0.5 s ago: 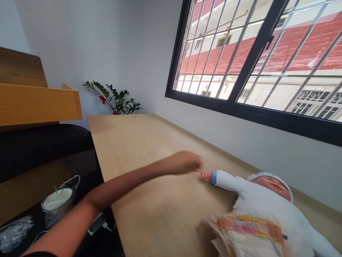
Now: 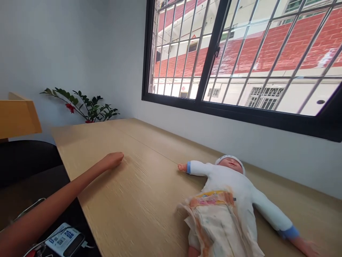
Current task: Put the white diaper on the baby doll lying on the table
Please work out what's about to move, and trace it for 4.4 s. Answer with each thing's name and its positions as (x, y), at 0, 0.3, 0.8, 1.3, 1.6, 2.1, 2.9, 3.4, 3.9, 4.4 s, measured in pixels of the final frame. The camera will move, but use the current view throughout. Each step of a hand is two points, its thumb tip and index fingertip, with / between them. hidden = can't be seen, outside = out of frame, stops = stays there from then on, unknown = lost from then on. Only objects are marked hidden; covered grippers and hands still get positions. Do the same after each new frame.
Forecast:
thin clear plastic tag fastener: hidden hidden hidden hidden (323, 214) (327, 212) (336, 207) outside hidden hidden
left hand: (130, 163)/(131, 158) (153, 151)/(152, 149) outside (317, 209)/(289, 215) (314, 207)/(298, 215) (272, 218)/(254, 217) outside/(271, 188) (330, 216)/(290, 202) (314, 216)/(299, 210) (313, 199)/(325, 197)

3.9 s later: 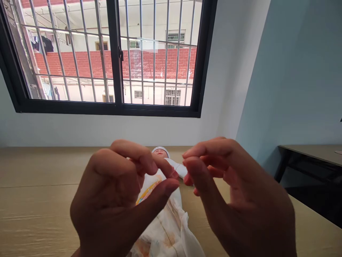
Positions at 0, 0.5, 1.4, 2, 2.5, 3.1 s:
thin clear plastic tag fastener: (189, 162) (204, 158) (217, 150) (214, 147) hidden hidden
left hand: (167, 181)/(139, 195) (162, 168)/(149, 170) (146, 146)/(125, 152) (173, 168)/(152, 170) (179, 177)/(165, 163) (163, 170)/(132, 143)
right hand: (180, 160)/(185, 171) (213, 147)/(209, 163) (233, 132)/(236, 145) (219, 133)/(221, 151) (232, 137)/(230, 157) (228, 155)/(213, 175)

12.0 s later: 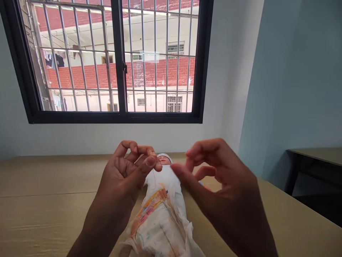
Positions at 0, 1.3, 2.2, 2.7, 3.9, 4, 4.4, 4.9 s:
thin clear plastic tag fastener: hidden hidden (162, 157) (158, 157) (156, 158) (155, 158) (145, 154) (151, 158)
left hand: (158, 157)/(137, 157) (167, 159)/(148, 161) (156, 154)/(133, 156) (148, 158)/(129, 153) (124, 152)/(111, 152) (124, 150)/(111, 153) (141, 156)/(110, 168) (143, 173)/(139, 201)
right hand: (175, 164)/(186, 159) (163, 169)/(163, 173) (165, 144)/(170, 150) (176, 139)/(179, 147) (177, 145)/(179, 152) (175, 147)/(177, 153) (172, 157)/(174, 163) (178, 155)/(178, 165)

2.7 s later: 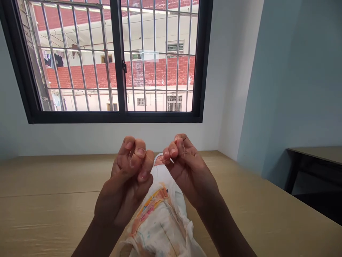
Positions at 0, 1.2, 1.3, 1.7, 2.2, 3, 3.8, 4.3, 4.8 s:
thin clear plastic tag fastener: (159, 156) (157, 157) (156, 157) (146, 153) (152, 157) (159, 157) (161, 157) (166, 153) (159, 154)
left hand: (149, 157)/(130, 153) (125, 151)/(112, 151) (125, 150)/(111, 152) (142, 154)/(112, 167) (144, 172)/(140, 200) (157, 166)/(126, 167) (160, 165)/(150, 177) (159, 166)/(146, 178) (152, 172)/(125, 181)
right hand: (176, 138)/(180, 146) (178, 144)/(180, 150) (176, 146)/(178, 152) (173, 155)/(175, 162) (179, 154)/(179, 163) (184, 141)/(186, 152) (167, 156)/(167, 164) (179, 145)/(183, 151) (186, 134)/(185, 144)

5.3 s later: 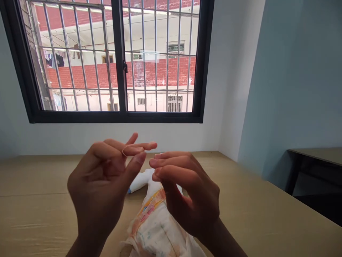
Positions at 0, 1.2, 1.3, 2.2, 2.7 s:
thin clear plastic tag fastener: (143, 151) (167, 182) (169, 183) (165, 199) (168, 202)
left hand: (142, 154)/(128, 173) (156, 177)/(122, 190) (161, 176)/(127, 187) (167, 191)/(118, 201) (174, 191)/(120, 201)
right hand: (163, 173)/(152, 184) (189, 167)/(190, 169) (195, 172)/(193, 172) (171, 197)/(170, 213) (181, 191)/(183, 198)

